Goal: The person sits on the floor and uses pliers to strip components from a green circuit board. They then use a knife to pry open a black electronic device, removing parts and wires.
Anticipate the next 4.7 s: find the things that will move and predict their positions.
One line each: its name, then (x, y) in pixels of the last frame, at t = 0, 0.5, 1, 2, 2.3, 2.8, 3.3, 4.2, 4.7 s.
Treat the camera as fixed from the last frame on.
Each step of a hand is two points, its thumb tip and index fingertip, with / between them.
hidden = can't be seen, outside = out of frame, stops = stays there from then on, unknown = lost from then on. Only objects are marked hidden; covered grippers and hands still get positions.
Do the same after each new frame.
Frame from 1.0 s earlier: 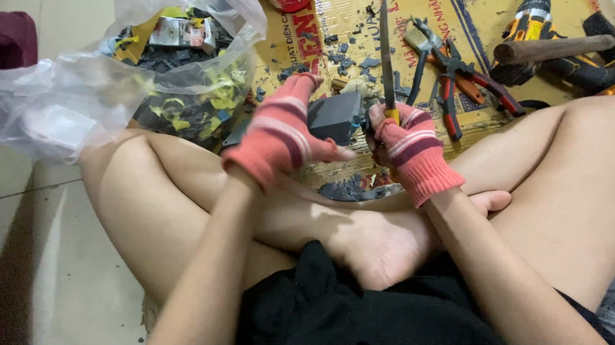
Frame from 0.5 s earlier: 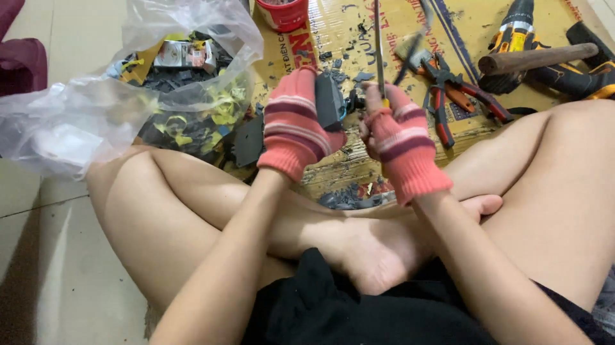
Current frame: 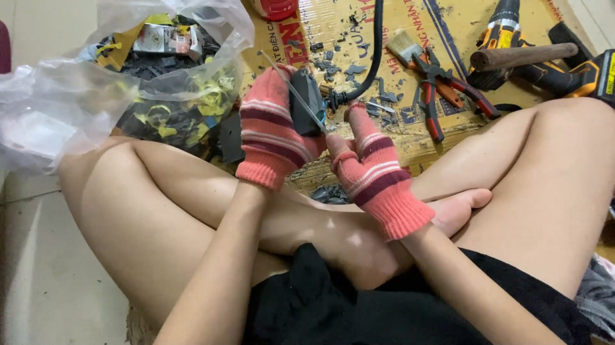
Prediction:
black electronic device with cable: (304, 103) (305, 105) (306, 107) (312, 109) (317, 113) (291, 106) (262, 93) (316, 86) (336, 96)
knife with yellow handle: (307, 110) (303, 99) (305, 92) (306, 90) (313, 97) (369, 62) outside outside (397, 21)
left hand: (310, 129)/(290, 75) (314, 123)/(292, 74) (318, 121)/(296, 73) (320, 116)/(298, 75) (325, 125)/(306, 80) (310, 122)/(286, 80) (304, 127)/(236, 64) (321, 131)/(312, 65) (313, 129)/(349, 68)
right hand: (333, 138)/(340, 115) (334, 128)/(337, 107) (327, 120)/(335, 105) (326, 120)/(328, 87) (345, 119)/(342, 98) (365, 68)/(362, 100) (282, 42)/(285, 55) (339, 20)/(340, 48) (375, 42)/(379, 62)

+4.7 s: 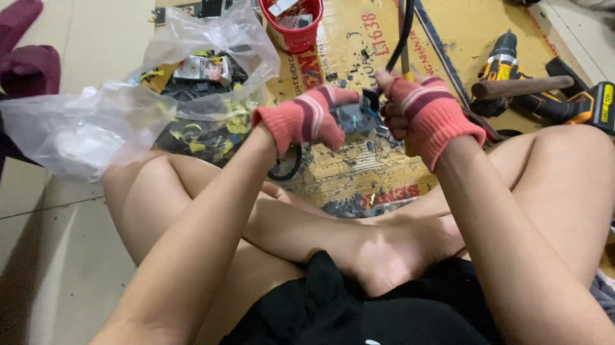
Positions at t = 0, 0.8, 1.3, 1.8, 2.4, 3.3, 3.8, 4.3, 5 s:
black electronic device with cable: (350, 118) (301, 94) (316, 104) (328, 95) (327, 96) (310, 95) (288, 97) (321, 77) (413, 15)
knife with yellow handle: (405, 56) (340, 105) (317, 95) (314, 93) (302, 87) (299, 73) (420, 127) (508, 83) (464, 110)
left hand: (329, 147)/(361, 94) (299, 100)/(303, 57) (314, 135)/(337, 74) (319, 128)/(333, 72) (324, 130)/(331, 72) (301, 119)/(322, 70) (284, 96)/(282, 92) (310, 41)/(309, 49) outside
right hand: (385, 73)/(389, 89) (363, 134)/(367, 87) (328, 110)/(339, 73) (337, 123)/(348, 92) (335, 121)/(343, 102) (340, 115)/(346, 49) (412, 142)/(414, 144) (488, 103)/(465, 100) (448, 127)/(454, 139)

